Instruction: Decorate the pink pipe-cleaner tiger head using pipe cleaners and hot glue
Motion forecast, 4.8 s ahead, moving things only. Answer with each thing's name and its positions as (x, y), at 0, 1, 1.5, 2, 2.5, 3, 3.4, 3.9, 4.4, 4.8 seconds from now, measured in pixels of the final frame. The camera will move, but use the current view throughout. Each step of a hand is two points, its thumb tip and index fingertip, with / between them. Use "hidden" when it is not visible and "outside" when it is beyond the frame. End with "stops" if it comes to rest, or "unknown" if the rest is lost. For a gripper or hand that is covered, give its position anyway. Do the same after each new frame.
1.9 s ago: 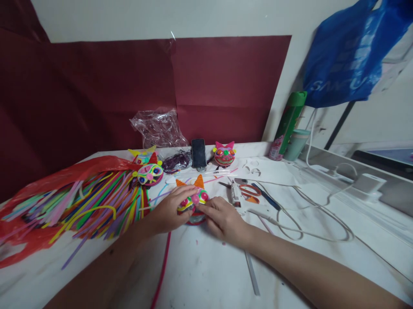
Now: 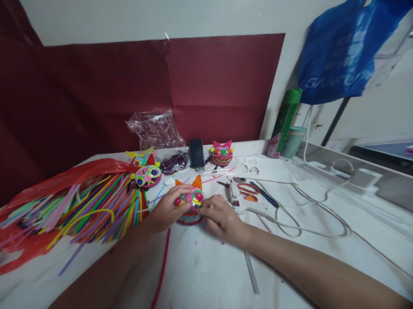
pink pipe-cleaner tiger head with orange ears: (190, 203) (194, 195) (195, 200) stops
left hand: (190, 202)/(195, 192) (191, 208)/(181, 184) (193, 211)/(184, 186) (194, 210)/(185, 188) (194, 211)/(185, 188) (194, 211)/(184, 188) (195, 207)/(186, 192) (193, 208)/(186, 190) (191, 207)/(185, 186) (193, 213)/(183, 185)
right hand: (206, 215)/(196, 214) (205, 204)/(203, 187) (203, 209)/(203, 191) (202, 210)/(204, 194) (202, 210)/(204, 195) (201, 210)/(204, 194) (201, 213)/(202, 196) (201, 212)/(203, 195) (205, 207)/(203, 193) (206, 206)/(203, 193)

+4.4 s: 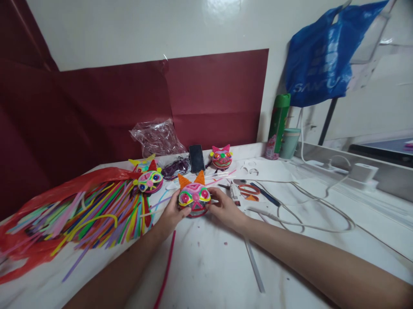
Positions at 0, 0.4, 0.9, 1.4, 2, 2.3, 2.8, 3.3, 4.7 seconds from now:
pink pipe-cleaner tiger head with orange ears: (194, 198) (194, 198) (195, 197) (197, 187) (197, 187) (197, 187) (197, 187) (197, 187) (207, 185)
left hand: (192, 207)/(186, 188) (194, 213)/(184, 188) (180, 198)/(178, 191) (196, 210)/(199, 214) (195, 213)/(197, 219) (188, 206)/(190, 212) (191, 206)/(193, 203) (186, 203)/(187, 211) (170, 188)/(170, 182)
right hand: (206, 207)/(203, 193) (207, 205)/(204, 193) (208, 199)/(209, 190) (201, 208)/(204, 206) (200, 214)/(203, 212) (201, 211)/(203, 213) (203, 204)/(201, 202) (200, 211)/(197, 208) (213, 196)/(207, 182)

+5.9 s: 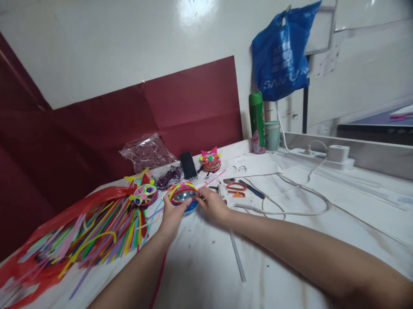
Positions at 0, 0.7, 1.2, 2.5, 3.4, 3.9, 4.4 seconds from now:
pink pipe-cleaner tiger head with orange ears: (184, 197) (172, 210) (176, 213) stops
left hand: (189, 198)/(174, 190) (181, 220)/(158, 201) (182, 224)/(166, 203) (183, 223)/(169, 202) stops
right hand: (198, 200)/(197, 200) (187, 209)/(185, 197) (183, 216)/(183, 202) (189, 219)/(187, 198) (188, 221)/(188, 224) stops

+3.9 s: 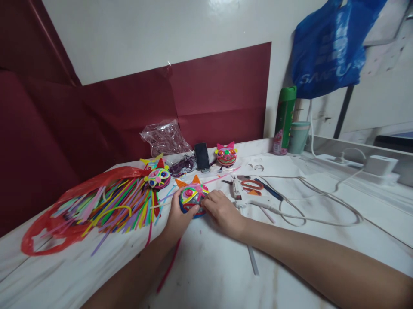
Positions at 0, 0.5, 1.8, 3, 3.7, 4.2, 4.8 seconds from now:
left hand: (196, 206)/(184, 188) (198, 208)/(185, 189) (193, 208)/(183, 188) (193, 204)/(182, 187) (194, 207)/(182, 188) (195, 203)/(187, 190) (187, 201)/(183, 188)
right hand: (204, 206)/(201, 208) (203, 208)/(201, 208) (204, 198)/(207, 193) (205, 201)/(206, 193) (203, 201)/(206, 192) (201, 204)/(207, 194) (205, 196)/(206, 192)

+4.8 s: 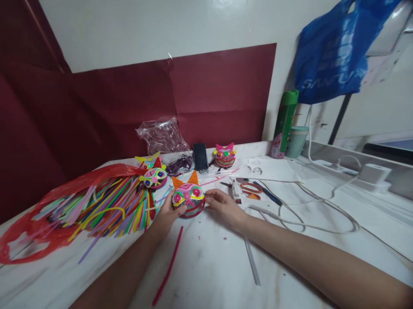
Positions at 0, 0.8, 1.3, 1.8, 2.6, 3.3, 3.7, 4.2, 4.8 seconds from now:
left hand: (186, 204)/(181, 190) (199, 212)/(182, 195) (192, 207)/(180, 193) (195, 209)/(185, 193) (199, 213)/(183, 196) (185, 203)/(180, 187) (189, 206)/(179, 191) (195, 208)/(183, 192) (186, 207)/(177, 190)
right hand: (205, 200)/(206, 195) (208, 207)/(209, 210) (210, 200)/(210, 202) (206, 204)/(207, 206) (211, 206)/(210, 210) (215, 200)/(211, 199) (207, 205)/(205, 209) (211, 207)/(212, 211) (215, 200)/(215, 201)

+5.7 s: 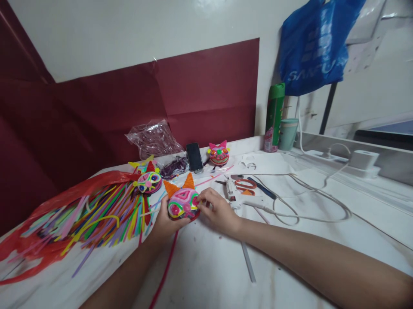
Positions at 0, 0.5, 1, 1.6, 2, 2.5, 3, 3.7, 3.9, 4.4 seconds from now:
left hand: (190, 218)/(175, 196) (191, 218)/(171, 194) (189, 220)/(175, 194) (163, 201)/(167, 194) (160, 200)/(164, 200) (162, 200)/(168, 201) (164, 200)/(168, 199) (178, 210)/(172, 201) stops
right hand: (200, 205)/(196, 205) (203, 193)/(202, 195) (193, 205)/(191, 195) (198, 201)/(195, 195) (202, 197)/(201, 195) (200, 200)/(200, 198) (200, 200)/(199, 198) (194, 210)/(193, 196) stops

